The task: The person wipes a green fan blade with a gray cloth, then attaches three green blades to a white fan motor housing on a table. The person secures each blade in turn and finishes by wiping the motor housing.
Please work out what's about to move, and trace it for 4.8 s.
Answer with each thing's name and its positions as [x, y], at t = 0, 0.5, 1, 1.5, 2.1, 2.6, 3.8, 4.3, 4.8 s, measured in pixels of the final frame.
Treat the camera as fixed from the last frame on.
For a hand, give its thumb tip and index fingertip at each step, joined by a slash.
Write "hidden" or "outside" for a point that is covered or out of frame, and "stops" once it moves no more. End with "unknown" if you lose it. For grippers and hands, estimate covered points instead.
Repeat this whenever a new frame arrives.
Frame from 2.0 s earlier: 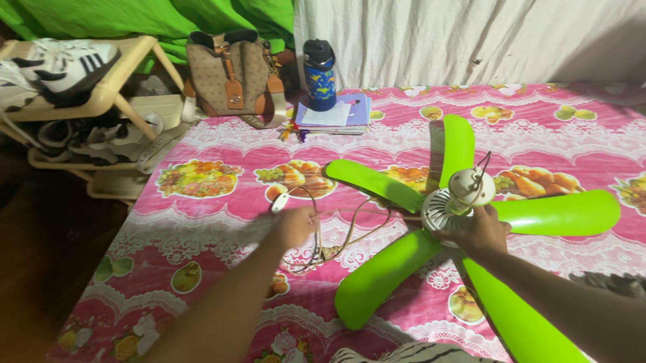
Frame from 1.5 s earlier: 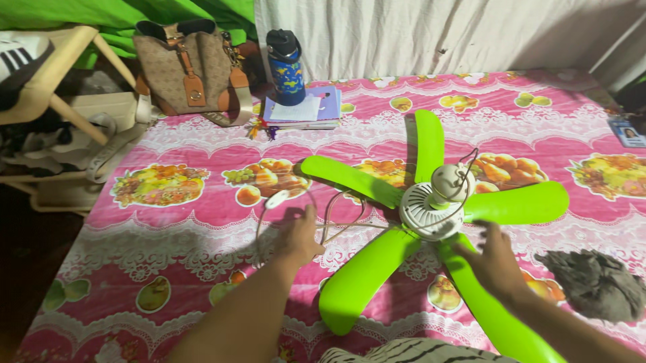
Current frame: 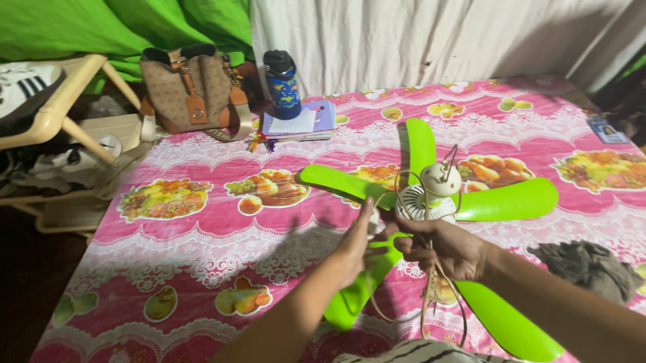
gray cloth: [587, 270] [587, 270] [587, 270] [587, 270] [573, 262] [476, 159] [440, 153] [524, 215] [534, 253]
fan power cord with switch and plug: [416, 272] [431, 282] [410, 268] [429, 287] [411, 286] [404, 281] stops
left hand: [368, 203]/[379, 219] [433, 226]/[424, 235] [417, 205]/[415, 213] [438, 272]/[431, 263] [429, 265]/[398, 260] [435, 183]/[427, 151] [432, 186]/[425, 168] [422, 190]/[410, 162] [439, 195]/[428, 159]
right hand: [400, 216]/[395, 235] [401, 261]/[394, 242] [452, 210]/[433, 226] [422, 243]/[417, 253] [555, 272]/[560, 242] [466, 162]/[467, 141] [427, 139]/[422, 150] [520, 210]/[517, 192] [533, 250]/[532, 233]

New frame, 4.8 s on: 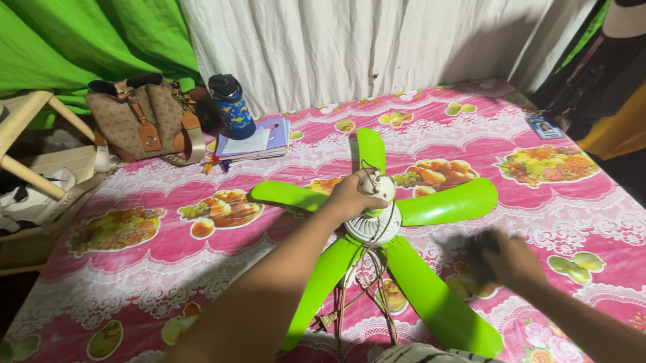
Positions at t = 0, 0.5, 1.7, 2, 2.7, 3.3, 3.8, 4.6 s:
gray cloth: [482, 256] [454, 206] [361, 164] [364, 164] [400, 258] [341, 281] [283, 315] [288, 235]
left hand: [385, 207]/[376, 171] [385, 206]/[373, 172] [378, 208]/[384, 177] [376, 211]/[382, 177] [385, 207]/[380, 173] [383, 205]/[381, 170] [379, 206]/[377, 174] [342, 188]/[350, 169]
right hand: [484, 253]/[483, 236] [454, 213]/[443, 201] [369, 187]/[357, 172] [380, 182]/[368, 175] [414, 282]/[397, 249] [362, 287]/[341, 262] [305, 333]/[291, 327] [315, 245]/[303, 233]

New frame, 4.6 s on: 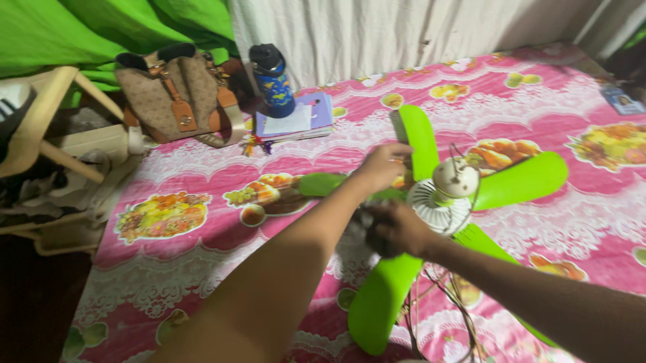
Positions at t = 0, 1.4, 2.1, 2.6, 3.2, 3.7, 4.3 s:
white fan with green blades: [441, 204] [445, 217] [431, 207] [432, 209] [429, 193] [411, 138] [405, 162]
gray cloth: [373, 228] [337, 188] [609, 262] [618, 257] outside stops
left hand: [405, 171]/[412, 149] [332, 214]/[335, 202] [400, 209]/[390, 177] [455, 200]/[424, 160] [444, 159]/[415, 134] [420, 64]/[396, 64] [421, 128]/[389, 94]
right hand: [382, 233]/[366, 220] [349, 192]/[335, 182] [597, 251]/[574, 231] [622, 264]/[595, 239] [555, 202]/[542, 196] [513, 181]/[503, 180] [495, 223]/[489, 207]

